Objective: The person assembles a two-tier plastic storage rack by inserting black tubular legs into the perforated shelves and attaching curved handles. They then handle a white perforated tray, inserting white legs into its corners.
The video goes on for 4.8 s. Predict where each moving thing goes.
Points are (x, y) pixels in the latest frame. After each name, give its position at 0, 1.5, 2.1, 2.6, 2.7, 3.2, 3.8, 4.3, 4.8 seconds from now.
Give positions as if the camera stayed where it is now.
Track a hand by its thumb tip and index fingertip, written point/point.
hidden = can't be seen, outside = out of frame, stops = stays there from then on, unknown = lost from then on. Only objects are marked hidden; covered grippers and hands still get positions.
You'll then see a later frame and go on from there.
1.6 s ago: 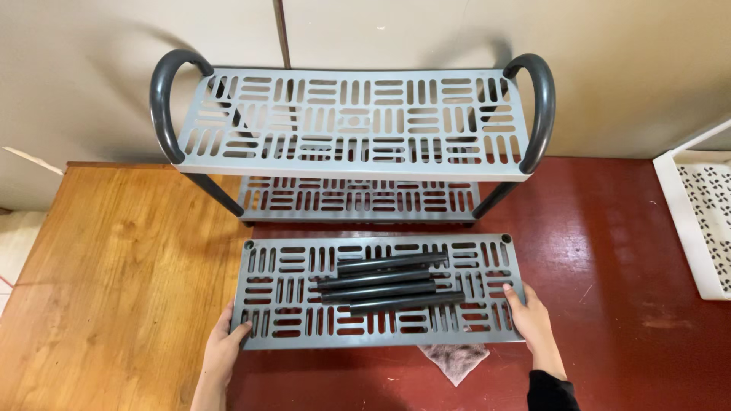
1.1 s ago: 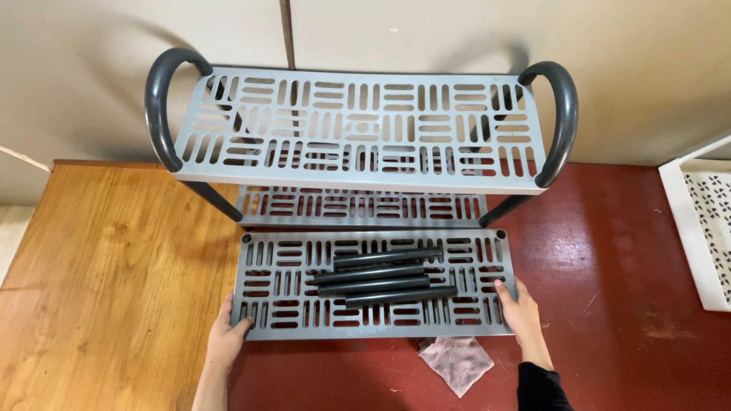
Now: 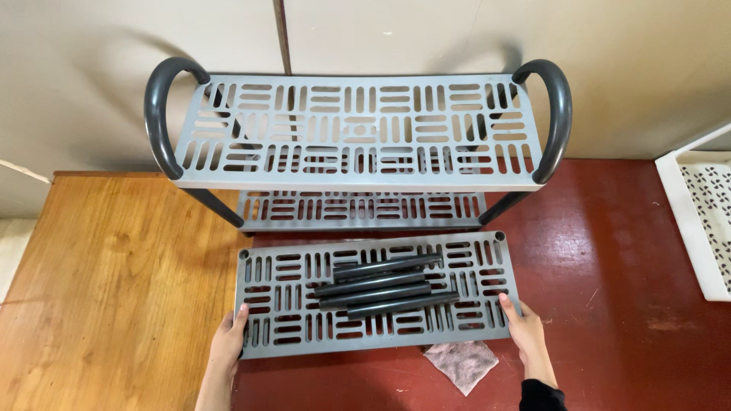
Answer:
grey perforated shelf with black tubes: (377, 293) (442, 312) (581, 389) outside outside outside outside outside outside
left hand: (243, 305)/(246, 309) (302, 300)/(308, 289) (421, 320)/(427, 294) (501, 378)/(502, 330) (506, 373)/(504, 335) (527, 354)/(525, 319) (520, 337)/(518, 309) (560, 365)/(553, 333) outside
right hand: (502, 295)/(505, 299) (611, 356)/(604, 371) outside outside outside outside outside outside outside

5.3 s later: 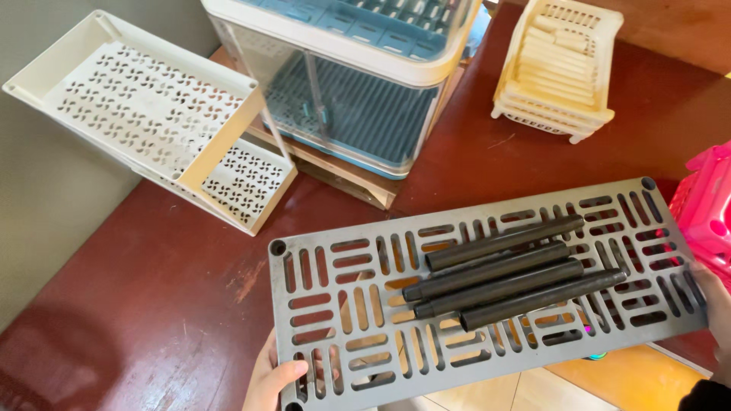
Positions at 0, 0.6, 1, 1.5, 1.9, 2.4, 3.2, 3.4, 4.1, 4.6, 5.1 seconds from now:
grey perforated shelf with black tubes: (485, 292) (545, 253) (561, 262) (612, 249) (611, 248) (630, 233) (640, 232) (644, 235) (678, 222) (679, 226) (675, 235)
pink dish rack with pink tubes: (706, 211) outside outside outside outside outside outside outside outside outside outside
left hand: (301, 359)/(311, 311) (370, 239)/(378, 218) (393, 225)/(399, 208) (424, 222)/(426, 211) (440, 197)/(435, 183) (490, 199)/(484, 148) outside outside outside outside outside
right hand: (691, 266)/(672, 273) outside outside unknown

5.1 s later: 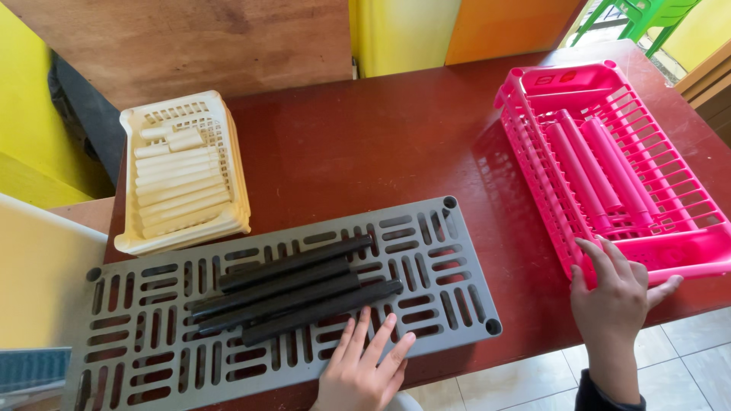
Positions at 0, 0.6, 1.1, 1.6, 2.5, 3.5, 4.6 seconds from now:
grey perforated shelf with black tubes: (286, 306) (316, 317) (329, 317) (340, 320) (431, 251) (453, 217) (480, 182)
left hand: (401, 362)/(409, 335) (431, 393)/(438, 368) (175, 345)/(103, 320) (157, 362)/(87, 337) (257, 186)/(226, 147) (339, 145)/(327, 116) (435, 190)/(412, 151)
right hand: (575, 270)/(583, 254) (500, 274)/(520, 240) (468, 276)/(480, 234) (489, 279)/(502, 237) (610, 292)/(643, 258) (586, 281)/(624, 268) (579, 283)/(628, 285)

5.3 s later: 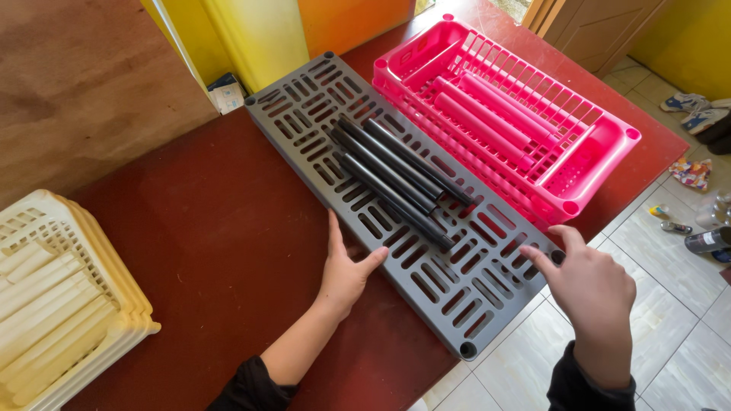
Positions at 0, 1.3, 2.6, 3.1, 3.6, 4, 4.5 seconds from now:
grey perforated shelf with black tubes: (397, 192) (415, 188) hidden hidden hidden hidden hidden
left hand: (386, 250)/(332, 206) (453, 325)/(437, 268) outside outside unknown
right hand: (525, 247)/(559, 230) (489, 242)/(502, 211) outside outside outside unknown

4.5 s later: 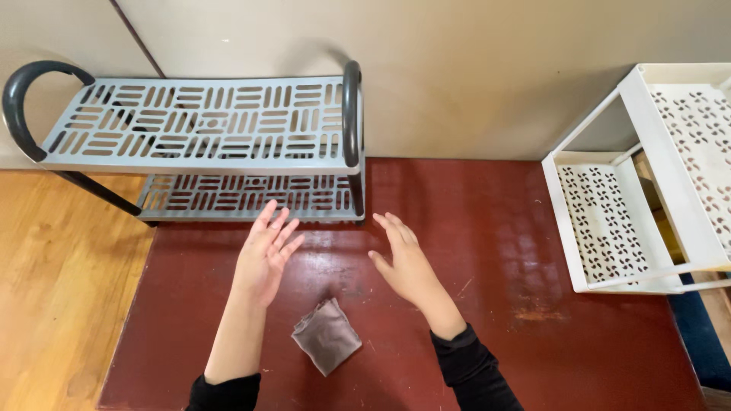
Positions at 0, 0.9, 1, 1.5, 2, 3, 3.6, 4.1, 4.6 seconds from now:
grey two-tier rack: (215, 135) (214, 129) (218, 132) (274, 159) (354, 188) (373, 208) (347, 207) stops
black curved handle: (14, 97) (27, 66) (25, 71) (69, 114) (176, 149) (183, 177) (162, 187) (162, 187) (166, 194)
black curved handle: (351, 108) (349, 104) (356, 108) (443, 133) (550, 174) (572, 204) (540, 199) stops
left hand: (276, 223)/(273, 201) (241, 185)/(233, 170) (247, 192)/(238, 175) (314, 231)/(305, 207) (401, 276)/(399, 243) (397, 276)/(404, 229) (380, 265)/(390, 233) (394, 294)/(390, 259) (209, 250)/(184, 222)
right hand: (372, 255)/(378, 215) (352, 183)/(369, 161) (360, 186)/(375, 166) (421, 202)/(445, 194) (507, 227)/(522, 228) (531, 264)/(544, 259) (518, 270)/(531, 265) (531, 269)/(573, 268) (350, 272)/(358, 249)

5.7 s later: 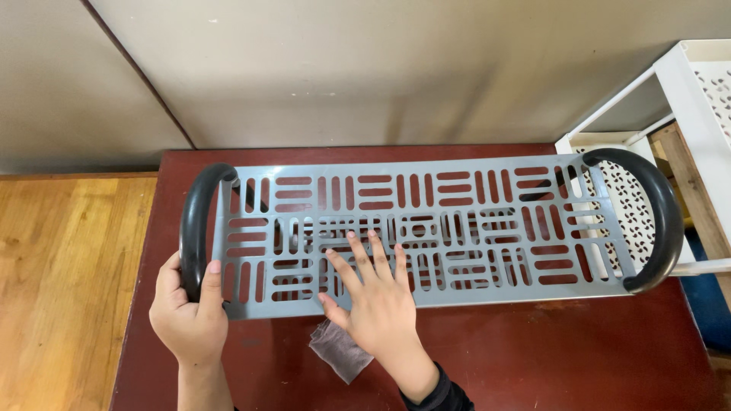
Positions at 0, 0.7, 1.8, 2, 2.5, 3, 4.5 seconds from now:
black curved handle: (195, 223) (200, 219) (390, 256) (398, 253) stops
black curved handle: (666, 211) (666, 211) (666, 211) (666, 211) (635, 199) (627, 204) (415, 254)
left hand: (215, 259)/(195, 249) (219, 262)/(197, 248) (376, 285)/(383, 261) (403, 306)/(392, 257) (529, 306)/(541, 257) (532, 293)/(543, 255) (395, 334)/(403, 324)
right hand: (321, 295)/(332, 250) (323, 296)/(334, 251) (486, 263)/(486, 259) (563, 262)/(563, 258) (608, 245)/(642, 230) (602, 248)/(628, 239) (486, 279)/(488, 266)

